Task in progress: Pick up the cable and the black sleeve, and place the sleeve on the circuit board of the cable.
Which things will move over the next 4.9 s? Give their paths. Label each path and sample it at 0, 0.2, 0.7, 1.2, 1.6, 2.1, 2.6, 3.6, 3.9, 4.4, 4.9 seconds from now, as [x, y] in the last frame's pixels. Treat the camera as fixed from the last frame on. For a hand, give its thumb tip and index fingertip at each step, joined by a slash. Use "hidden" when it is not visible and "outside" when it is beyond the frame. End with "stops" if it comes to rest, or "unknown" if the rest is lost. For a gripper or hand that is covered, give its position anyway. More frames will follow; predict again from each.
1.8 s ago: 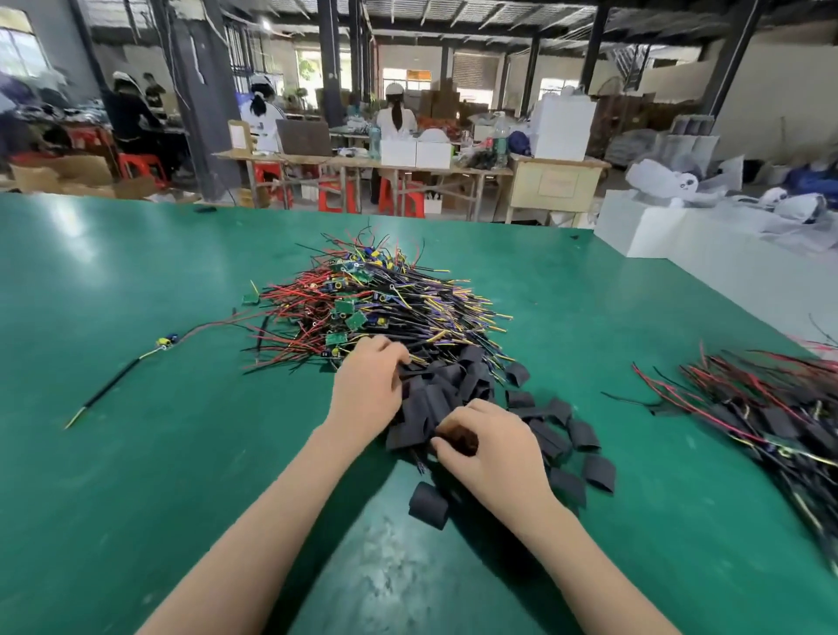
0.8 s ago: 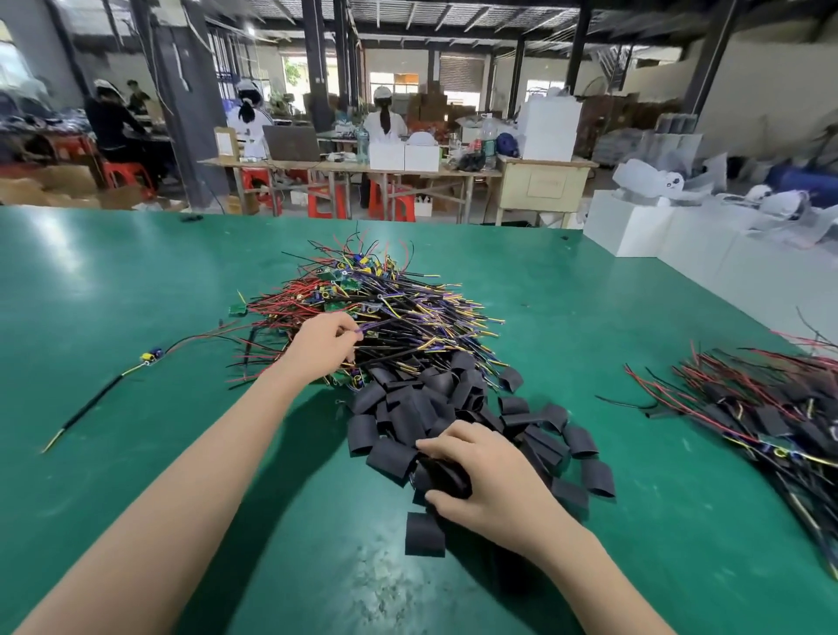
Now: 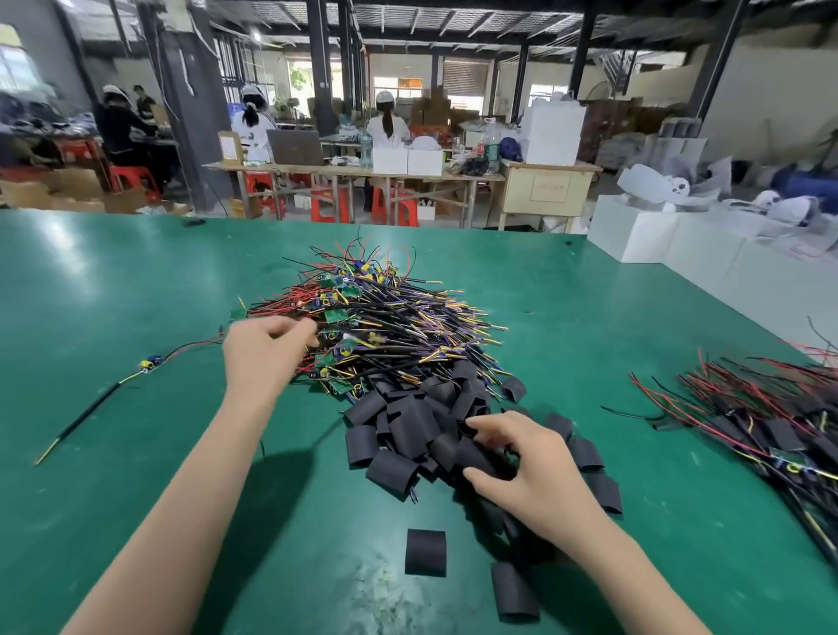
cable with circuit board: [314, 336] [330, 318] [369, 398] [355, 398] [380, 417] [406, 443] [436, 447] stops
black sleeve: [477, 458] [486, 448] [517, 413] [506, 418] [495, 430] [483, 438] [475, 438] [485, 453] [486, 455] [476, 456] [473, 458]
left hand: [309, 327]/[318, 341] [335, 307]/[336, 328] [365, 399]/[366, 424] [348, 398]/[351, 423] [380, 416]/[375, 440] [415, 457]/[416, 432] [433, 433]/[435, 423] [438, 460]/[452, 432] [433, 455]/[447, 428] [431, 462]/[441, 438] [437, 462]/[443, 437]
right hand: [465, 472]/[462, 424] [477, 461]/[477, 407] [509, 429]/[517, 371] [499, 432]/[509, 373] [497, 445]/[486, 396] [476, 451]/[469, 404] [471, 454]/[463, 403] [481, 474]/[469, 408] [480, 476]/[471, 412] [470, 475]/[462, 415] [468, 476]/[461, 422]

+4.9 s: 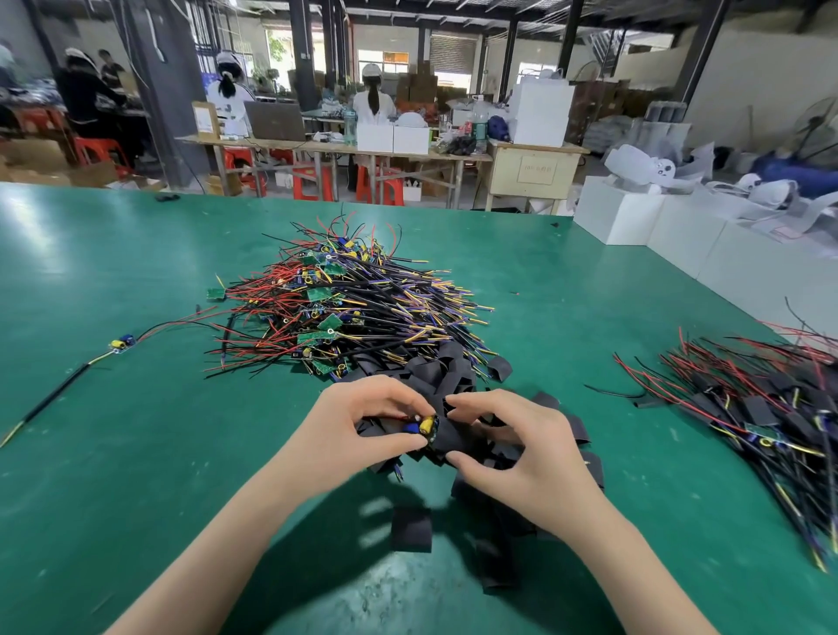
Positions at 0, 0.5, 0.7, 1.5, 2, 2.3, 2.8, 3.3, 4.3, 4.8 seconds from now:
cable with circuit board: [424, 427] [427, 431] [433, 432] [622, 431] [636, 443] stops
black sleeve: [460, 435] [457, 436] [456, 436] [623, 431] [632, 438] [638, 442] stops
cable with circuit board: hidden hidden hidden hidden hidden hidden [343, 346] [321, 358] [327, 366] [324, 369]
black sleeve: hidden hidden hidden hidden [568, 456] [541, 459] [547, 432] [515, 427] [509, 426] [511, 409]
left hand: [422, 440]/[429, 415] [420, 447]/[419, 424] [416, 439]/[420, 421] [413, 441]/[422, 425] [348, 405]/[354, 374] [336, 393]/[337, 370] [355, 343]/[361, 331] [346, 367]/[346, 351] [324, 367]/[332, 361] [348, 379]/[363, 374]
right hand: [454, 453]/[448, 399] [453, 454]/[447, 406] [452, 453]/[448, 412] [615, 441]/[620, 433] [560, 473]/[575, 458] [534, 477]/[544, 458] [528, 449]/[543, 428] [502, 445]/[508, 416] [495, 442]/[497, 412] [503, 429]/[509, 398]

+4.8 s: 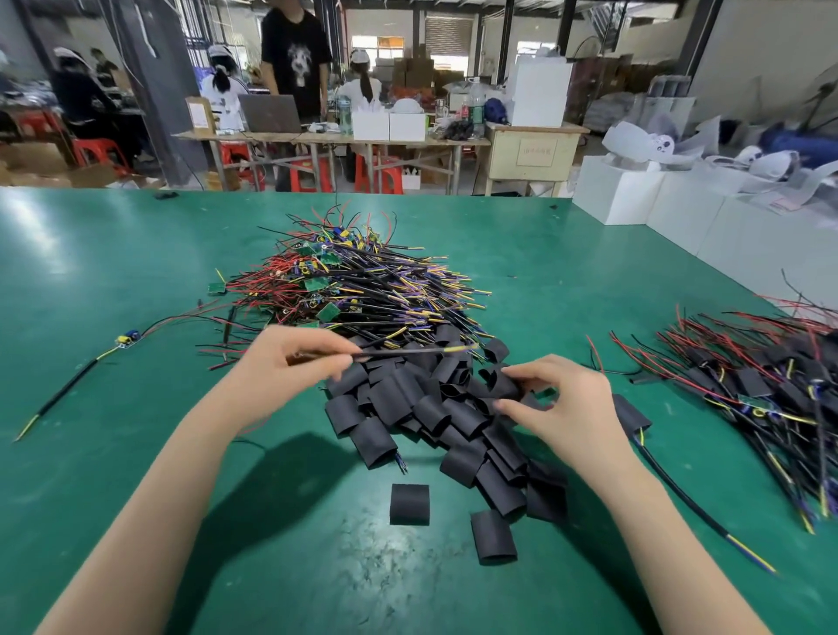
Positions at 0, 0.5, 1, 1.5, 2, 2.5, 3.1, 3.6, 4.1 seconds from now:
cable with circuit board: [321, 355] [325, 390] [332, 396] [369, 412] [401, 413] [417, 414] stops
black sleeve: [505, 388] [498, 387] [491, 401] [464, 416] [462, 407] [451, 420] stops
left hand: [345, 364]/[359, 359] [359, 395]/[371, 396] [361, 400]/[378, 396] [403, 419]/[417, 411] [400, 430]/[410, 420] [418, 423]/[429, 409] [421, 434]/[432, 412] [426, 434]/[422, 416] [426, 430]/[426, 411]
right hand: [497, 407]/[503, 377] [493, 407]/[493, 375] [485, 418]/[481, 387] [455, 434]/[454, 404] [455, 423]/[454, 394] [443, 437]/[443, 403] [447, 442]/[443, 408] stops

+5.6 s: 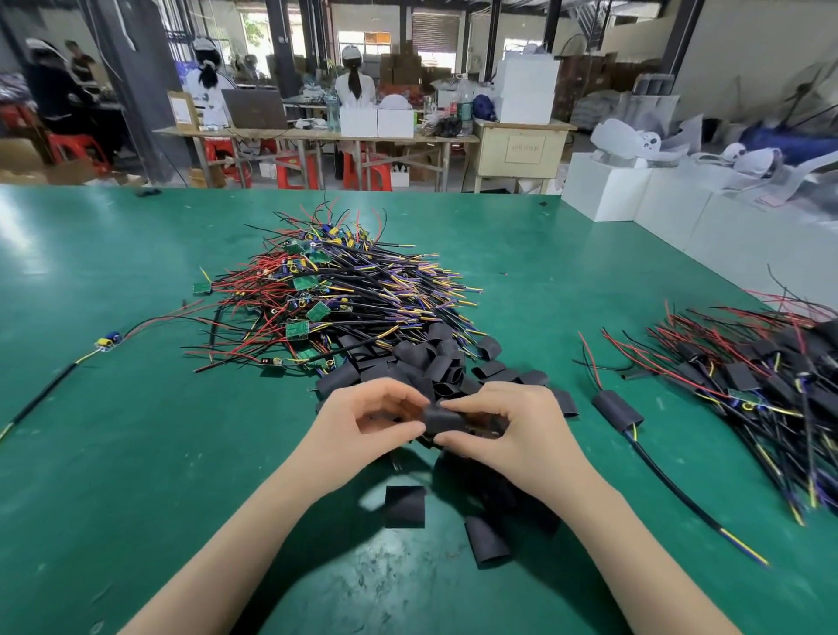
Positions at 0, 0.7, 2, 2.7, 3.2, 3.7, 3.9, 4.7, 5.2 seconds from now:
cable with circuit board: [441, 420] [621, 390] [626, 396] stops
black sleeve: [444, 420] [623, 390] stops
cable with circuit board: [272, 364] [272, 364] [298, 364] [331, 376] [336, 382] [338, 382] [343, 385] [343, 391] [369, 409]
black sleeve: hidden [455, 465] [455, 465] [455, 465] [451, 466] [469, 438] [491, 406] [482, 404] [468, 416]
left hand: [418, 427]/[425, 407] [335, 379]/[351, 367] [307, 375]/[305, 362] [347, 374]/[352, 377] [355, 382]/[358, 388] [358, 384]/[361, 388] [366, 387]/[371, 390] [367, 390]/[371, 398] [404, 414]/[414, 405]
right hand: [436, 438]/[438, 406] [614, 369]/[622, 366] [474, 423]/[485, 403] [473, 426]/[479, 397] [434, 489]/[464, 452] [455, 450]/[465, 430] [478, 412]/[492, 394] [475, 419]/[477, 393] [456, 429]/[465, 404]

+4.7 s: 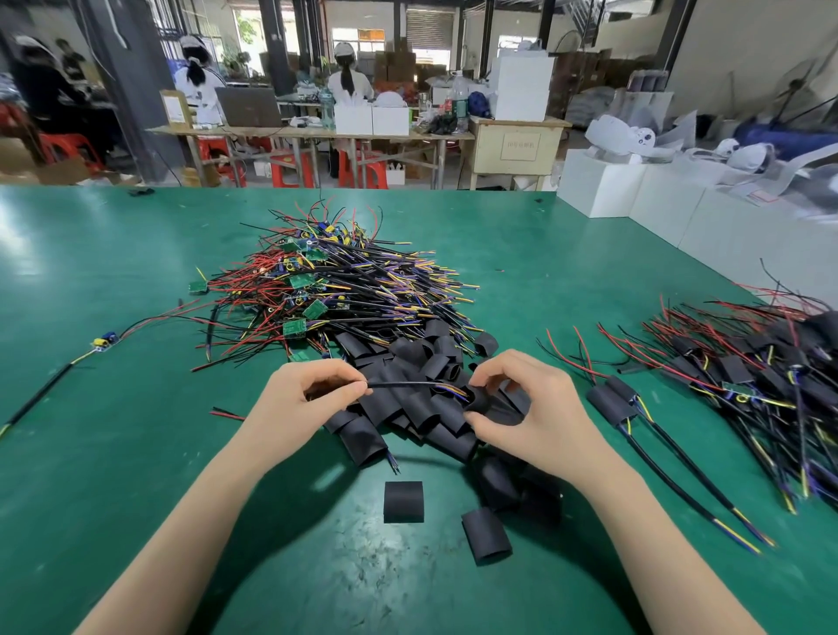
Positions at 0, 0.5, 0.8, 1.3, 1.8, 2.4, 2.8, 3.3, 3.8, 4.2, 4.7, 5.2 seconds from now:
cable with circuit board: [340, 388] [368, 405] [377, 421] [419, 415] [418, 414] [411, 415] [412, 414] [414, 414] [418, 416] [416, 414] stops
black sleeve: [479, 399] [466, 412] [469, 415] [451, 412] [447, 415] [447, 417] [445, 417] [443, 421] [445, 423] [444, 420] [446, 418] [440, 422]
left hand: [365, 386]/[369, 394] [402, 410]/[412, 401] [385, 431]/[396, 394] [411, 421]/[411, 410] [408, 418]/[412, 406] [410, 427]/[412, 401] [411, 425]/[412, 395] [409, 421]/[412, 406] [410, 423]/[412, 410] [409, 421]/[407, 409] [410, 427]/[412, 407] [405, 397]/[405, 403]
right hand: [472, 414]/[474, 388] [454, 425]/[462, 400] [458, 426]/[466, 403] [440, 422]/[436, 398] [433, 428]/[432, 397] [433, 430]/[428, 397] [430, 433]/[430, 395] [430, 438]/[427, 405] [427, 438]/[426, 402] [429, 436]/[430, 400] [426, 433]/[427, 393] [419, 434]/[418, 391]

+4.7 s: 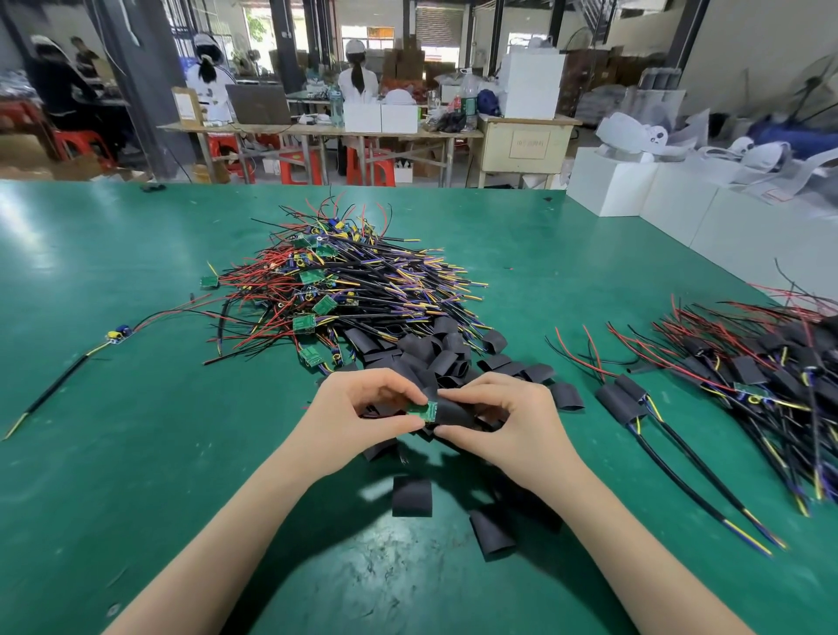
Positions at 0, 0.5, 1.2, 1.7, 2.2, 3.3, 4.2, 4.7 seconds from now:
cable with circuit board: [424, 411] [420, 408] [427, 403] [430, 408] [429, 413] [430, 414] [431, 417] [437, 421]
left hand: [420, 422]/[422, 403] [414, 392]/[414, 398] [416, 404]/[422, 398] [417, 408]/[428, 401] [416, 410]/[433, 401] [428, 419]/[416, 417] [421, 424]/[421, 406] [424, 427]/[424, 410]
right hand: [435, 428]/[436, 389] [429, 429]/[427, 386] [443, 423]/[441, 358] [446, 428]/[437, 374] [442, 437]/[433, 387] [437, 440]/[428, 393] [435, 438]/[426, 393] [432, 437]/[421, 395]

